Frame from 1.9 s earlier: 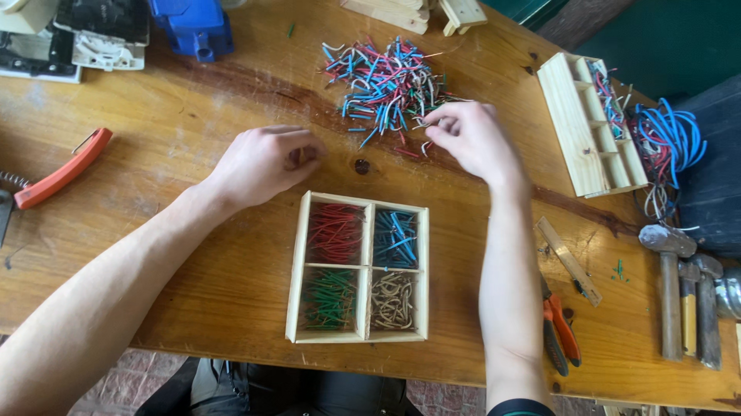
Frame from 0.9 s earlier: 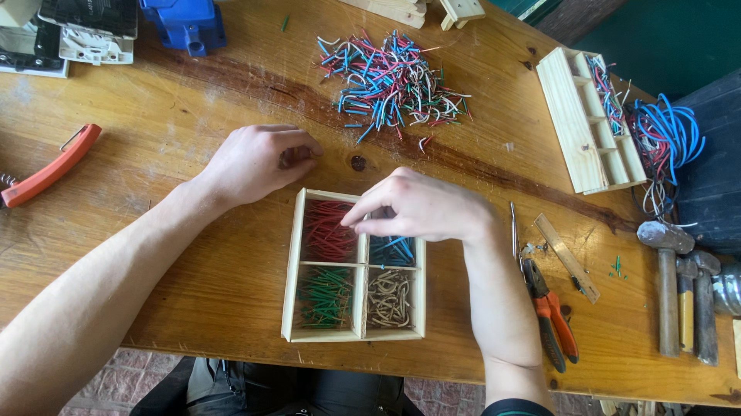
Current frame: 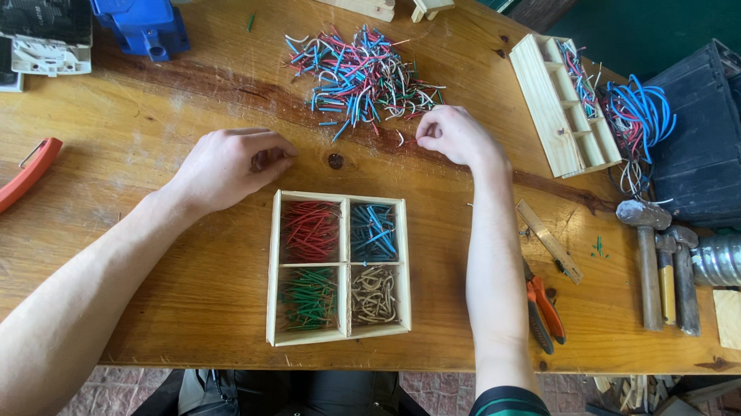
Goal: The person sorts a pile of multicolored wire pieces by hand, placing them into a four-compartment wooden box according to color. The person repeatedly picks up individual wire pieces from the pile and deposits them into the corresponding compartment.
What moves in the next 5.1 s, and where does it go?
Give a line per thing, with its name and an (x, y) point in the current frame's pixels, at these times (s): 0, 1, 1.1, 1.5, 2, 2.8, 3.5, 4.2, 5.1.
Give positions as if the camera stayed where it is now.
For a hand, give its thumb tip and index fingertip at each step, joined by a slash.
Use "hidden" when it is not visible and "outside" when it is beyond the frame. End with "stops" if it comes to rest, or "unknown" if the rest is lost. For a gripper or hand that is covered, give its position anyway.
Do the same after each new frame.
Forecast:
blue wire piece: (340, 131) (340, 131) (340, 131) (343, 142) (374, 211) hidden hidden hidden hidden
blue wire piece: hidden hidden hidden hidden hidden hidden (370, 132) (384, 246) (379, 253)
right hand: (421, 143)/(418, 139) (381, 123)/(372, 112) (364, 130)/(355, 122) (351, 144)/(353, 143) (385, 207)/(386, 213) (390, 129)/(382, 125) (378, 141)/(379, 142) (401, 241)/(410, 243) (390, 250)/(390, 250)

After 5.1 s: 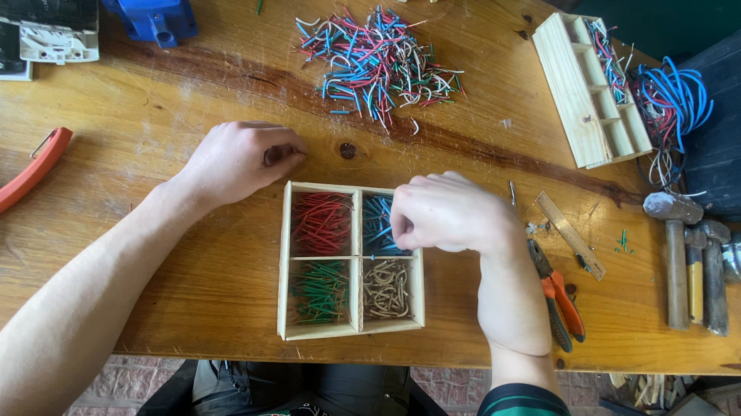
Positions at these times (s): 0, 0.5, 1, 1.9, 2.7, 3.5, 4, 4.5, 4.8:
short blue wire piece: (340, 112) (340, 112) (339, 129) hidden hidden hidden hidden hidden hidden
light blue wire piece: hidden hidden hidden hidden (380, 115) (393, 196) (395, 201) (389, 202) hidden
right hand: (402, 243)/(402, 243) (382, 155)/(375, 154) (352, 132)/(353, 130) (393, 117)/(389, 113) (388, 115)/(389, 119) (410, 192)/(413, 191) (412, 203)/(426, 202) (404, 198)/(410, 182) (387, 136)/(377, 116)

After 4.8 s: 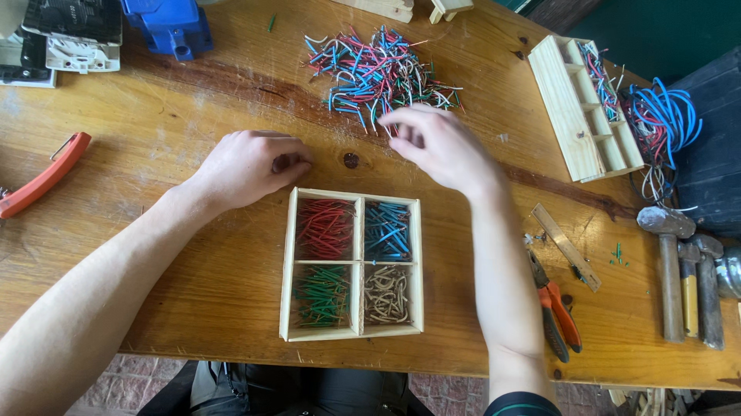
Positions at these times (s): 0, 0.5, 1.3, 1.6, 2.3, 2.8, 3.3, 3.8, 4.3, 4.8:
blue wire piece: (362, 120) (362, 120) (369, 127) (404, 173) hidden hidden hidden hidden hidden hidden
blue wire piece: hidden hidden (339, 113) (339, 113) (339, 113) (362, 123) hidden hidden hidden hidden
bent white wire piece: hidden hidden hidden hidden (321, 43) (321, 43) (321, 43) (321, 43) (329, 70) hidden
left hand: (304, 165)/(303, 160) (304, 166)/(303, 161) (302, 165)/(302, 160) (305, 167)/(306, 162) (324, 136)/(324, 129) (357, 124)/(350, 122) (390, 179)/(383, 177) (336, 105)/(329, 95) (332, 90)/(338, 86) (414, 283)/(417, 279)
right hand: (390, 148)/(381, 129) (361, 142)/(363, 135) (382, 138)/(381, 141) (414, 175)/(411, 174) (419, 177)/(411, 179) stops

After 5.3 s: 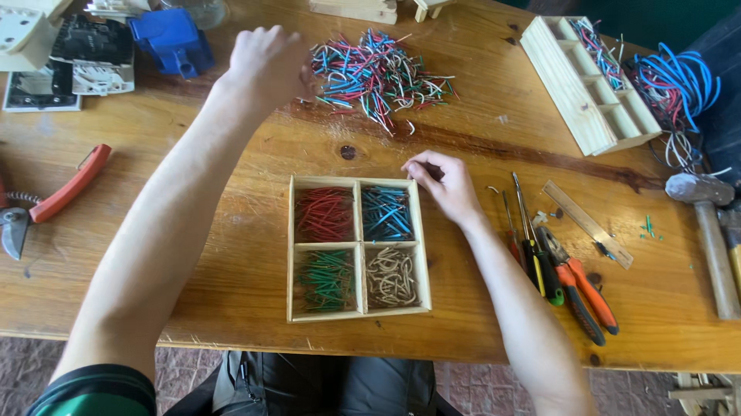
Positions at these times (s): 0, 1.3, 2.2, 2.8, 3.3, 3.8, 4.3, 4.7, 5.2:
white wire piece: hidden hidden (385, 125) (385, 125) (383, 123) (384, 162) (387, 258) hidden hidden
small curved white wire piece: (411, 127) (411, 127) (411, 127) (411, 127) (411, 127) (411, 127) (411, 127) (411, 127) (413, 144)
left hand: (311, 89)/(307, 81) (322, 225)/(321, 211) (301, 106)/(301, 106) (350, 130)/(349, 129) (317, 114)/(315, 102) (308, 113)/(313, 107) stops
right hand: (409, 166)/(403, 169) (404, 161)/(400, 167) (404, 167)/(400, 167) (402, 167)/(399, 167) (388, 136)/(394, 129) (405, 155)/(406, 157) (397, 257)/(402, 259) (415, 140)/(414, 138) (412, 144)/(416, 144)

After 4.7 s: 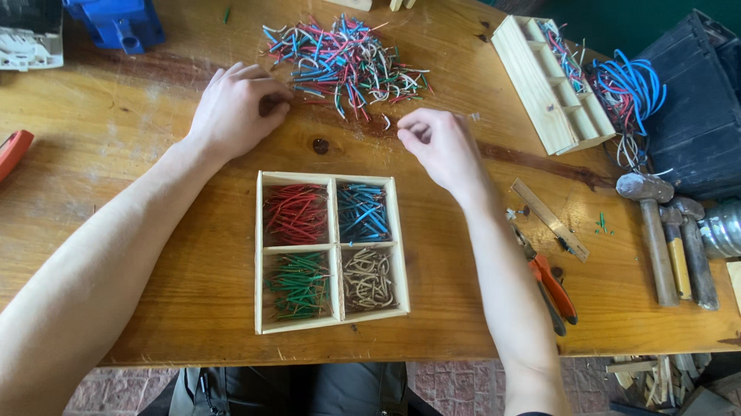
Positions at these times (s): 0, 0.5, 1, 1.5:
small curved white wire piece: (387, 121) (391, 140) (392, 192) hidden
right hand: (397, 136)/(396, 134) (391, 139)/(396, 140) (395, 194)/(398, 197) (387, 181)/(383, 174)

